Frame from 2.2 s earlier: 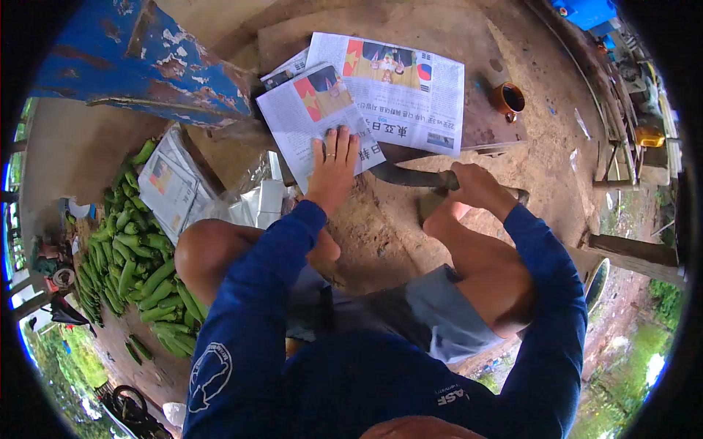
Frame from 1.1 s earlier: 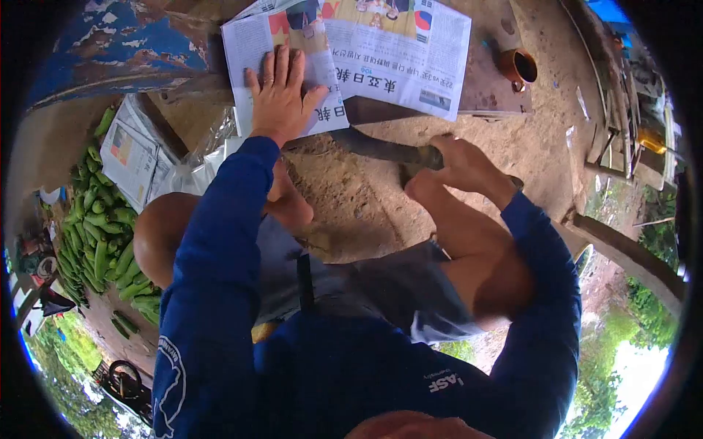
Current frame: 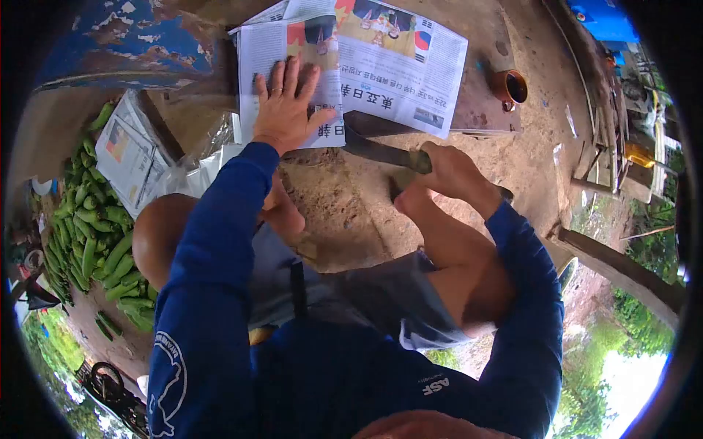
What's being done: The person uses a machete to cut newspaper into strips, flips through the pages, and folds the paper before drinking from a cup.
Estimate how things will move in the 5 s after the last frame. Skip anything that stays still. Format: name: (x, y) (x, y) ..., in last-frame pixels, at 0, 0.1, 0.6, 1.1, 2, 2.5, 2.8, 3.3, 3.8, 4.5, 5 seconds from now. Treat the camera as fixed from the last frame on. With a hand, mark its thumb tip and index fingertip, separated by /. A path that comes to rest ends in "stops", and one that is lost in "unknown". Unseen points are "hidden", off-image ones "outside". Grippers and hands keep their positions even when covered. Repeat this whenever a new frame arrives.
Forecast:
curved machete with wooden handle: (411, 160) (400, 148) (402, 146) (416, 165) (411, 140) (421, 146) (440, 155) (445, 154) (430, 152) (439, 135) (446, 137)
folded newspaper section: (291, 85) (292, 83) (298, 86) (305, 88) (310, 89) (318, 90) (322, 93) (330, 95) stops
left hand: (330, 110)/(314, 67) (333, 111)/(315, 65) (336, 116)/(322, 69) (331, 106)/(324, 70) (340, 91)/(338, 56) (347, 98)/(349, 61) (349, 101)/(353, 65) (351, 106)/(362, 70) (375, 95)/(382, 61) (378, 92)/(384, 63) (378, 96)/(388, 69)
right hand: (417, 175)/(424, 157) (406, 165)/(414, 147) (409, 166)/(412, 144) (423, 182)/(425, 162) (411, 160)/(415, 139) (420, 165)/(426, 146) (440, 176)/(446, 156) (443, 169)/(448, 150) (426, 171)/(434, 155) (437, 152)/(440, 139) (445, 156)/(448, 139)

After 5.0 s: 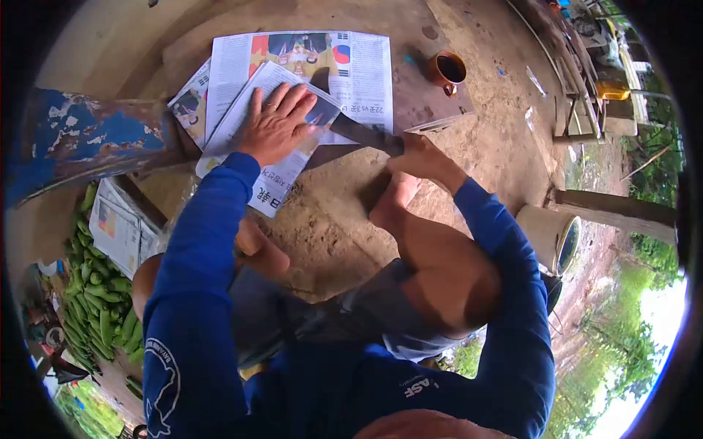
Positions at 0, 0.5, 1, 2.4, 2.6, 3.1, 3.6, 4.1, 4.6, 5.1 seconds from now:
curved machete with wooden handle: (388, 144) (392, 147) (414, 131) (358, 59) stops
folded newspaper section: (269, 137) (269, 137) (270, 136) (238, 135) (236, 170) (281, 144) (362, 141) (308, 158) (300, 160) (360, 142)
left hand: (309, 127)/(311, 97) (313, 130)/(316, 100) (312, 132)/(311, 98) (182, 145)/(166, 105) (177, 188)/(193, 140) (208, 173)/(227, 157) (339, 216)/(319, 137) (238, 168)/(277, 113) (220, 132)/(284, 114) (271, 179)/(275, 161)
right hand: (393, 163)/(394, 144) (398, 163)/(402, 149) (413, 152)/(424, 132) (292, 94)/(298, 77) (289, 109)/(291, 86) (366, 90)/(352, 81) (374, 106)/(358, 92) (321, 110)/(329, 89) (309, 117)/(311, 107) (332, 137)/(311, 122)

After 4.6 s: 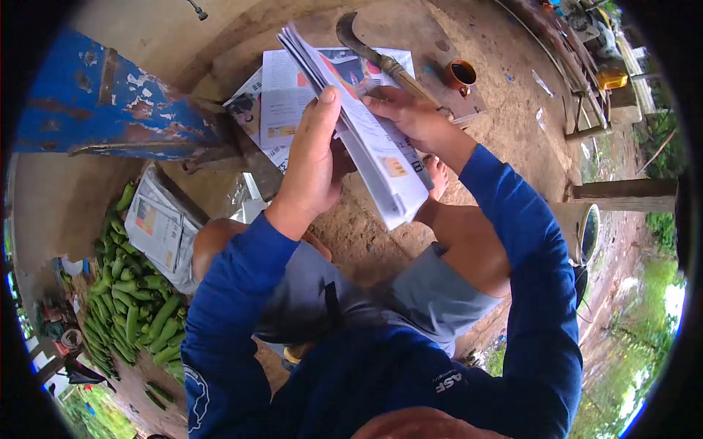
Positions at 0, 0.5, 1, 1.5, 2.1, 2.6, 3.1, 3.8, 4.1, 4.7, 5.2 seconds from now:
folded newspaper section: (362, 130) (408, 110) (398, 124) (342, 68) (360, 52) (347, 81) (331, 104) (291, 109) (291, 101) (292, 99) (290, 118)
newspaper sheet with blue advertisement: hidden (363, 133) (291, 84) (246, 76) (257, 78) (238, 96) stops
left hand: (323, 89)/(357, 89) (352, 127)/(354, 117) (264, 84)/(265, 63) (209, 90)/(206, 66) (242, 82)/(241, 64) (326, 93)/(326, 100) (310, 101)/(309, 88) (273, 83)/(291, 81) (259, 82)/(292, 77) (279, 88)/(302, 93) (275, 91)/(301, 100)
right hand: (365, 102)/(361, 100) (387, 110)/(367, 105) (336, 63)/(312, 72) (307, 20)/(285, 43) (308, 7)/(284, 27) (321, 34)/(293, 50) (356, 77)/(340, 82) (290, 144)/(315, 95) (293, 190)/(320, 88) (318, 168)/(321, 90) (298, 200)/(309, 101)

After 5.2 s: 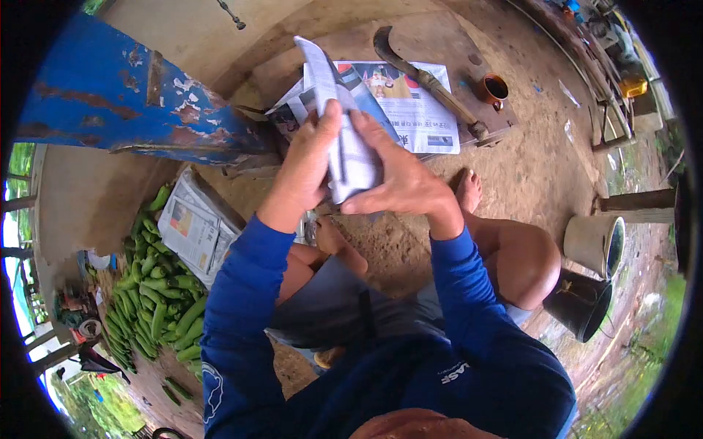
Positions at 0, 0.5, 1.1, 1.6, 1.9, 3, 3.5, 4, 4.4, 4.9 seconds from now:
folded newspaper section: (344, 132) (301, 127) (327, 120) (308, 95) (317, 89) (404, 114) (407, 117) (354, 108) (365, 117) (358, 89)
black-and-white newspaper sheets: hidden hidden hidden (297, 18) (294, 15) (172, 246) (187, 235) (193, 234) stops
left hand: (332, 105)/(353, 115) (298, 135)/(299, 120) (279, 137)/(283, 121) (273, 120)/(274, 93) (277, 119)/(281, 94) (149, 259)/(150, 258) (162, 240)/(154, 239) (272, 159)/(291, 131) (328, 131)/(330, 103) (347, 140)/(334, 99)
right hand: (349, 210)/(360, 115) (324, 213)/(317, 149) (376, 122)/(371, 111) (388, 122)/(396, 86) (405, 120)/(409, 96) (450, 106)/(453, 96) (450, 103)/(453, 91) (409, 80)/(406, 79) (415, 97)/(406, 93) (354, 139)/(353, 139)

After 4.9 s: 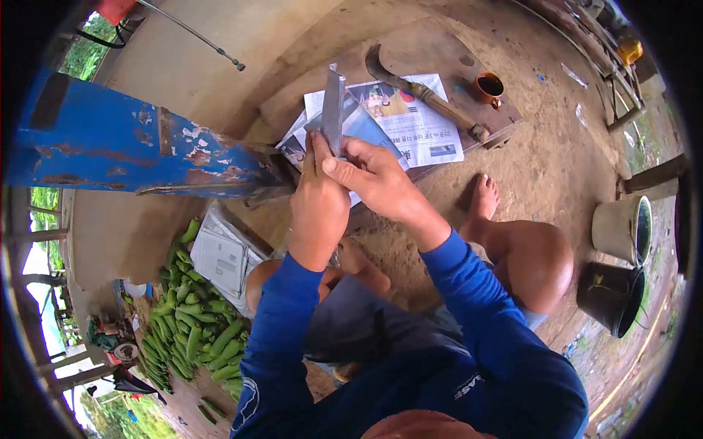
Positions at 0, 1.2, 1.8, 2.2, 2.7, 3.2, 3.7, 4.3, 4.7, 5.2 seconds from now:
folded newspaper section: (333, 119) (337, 170) (333, 137) (329, 152) (361, 170) (365, 172) (363, 170) (362, 170) (366, 171) (377, 171)
left hand: (333, 166)/(314, 131) (326, 176)/(319, 154) (231, 174)/(224, 162) (219, 177)/(213, 161) (366, 193)/(362, 172) (412, 173)/(394, 156) (412, 172)/(389, 158) (391, 166)/(384, 163) (387, 164)/(385, 169) (351, 155)/(351, 158)
right hand: (332, 166)/(337, 164) (351, 158)/(341, 170) (459, 97)/(448, 100) (458, 98)/(447, 101) (426, 147)/(424, 149) (415, 145)/(409, 149) (412, 148)/(405, 155) (406, 150)/(398, 154) (405, 147)/(401, 151) (407, 150)/(405, 155)

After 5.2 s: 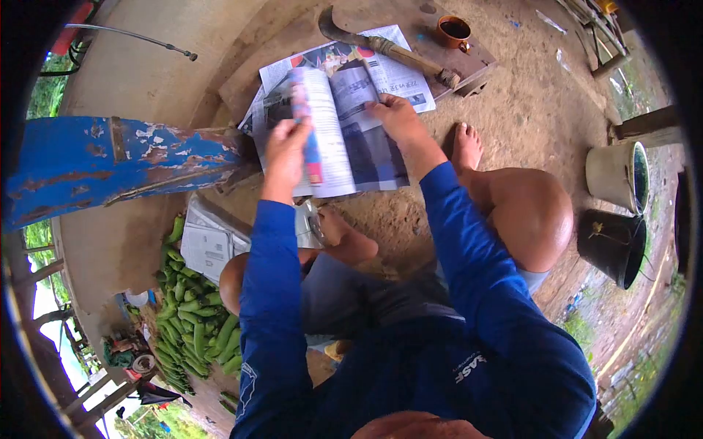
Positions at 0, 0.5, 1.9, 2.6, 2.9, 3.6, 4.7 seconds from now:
folded newspaper section: (338, 132) (329, 137) (326, 135) (324, 135) (325, 135) (326, 136) (330, 134)
left hand: (307, 119)/(309, 123) (259, 144)/(252, 144) (398, 131)/(384, 126) (359, 125)/(349, 116) (364, 128)/(347, 111) (254, 151)/(253, 150) (328, 132)/(333, 128)
right hand: (367, 105)/(366, 110) (394, 104)/(401, 104) (386, 93)/(377, 107) (380, 95)/(371, 107) (372, 97)/(367, 109) (392, 109)/(396, 110) (354, 85)/(359, 68)

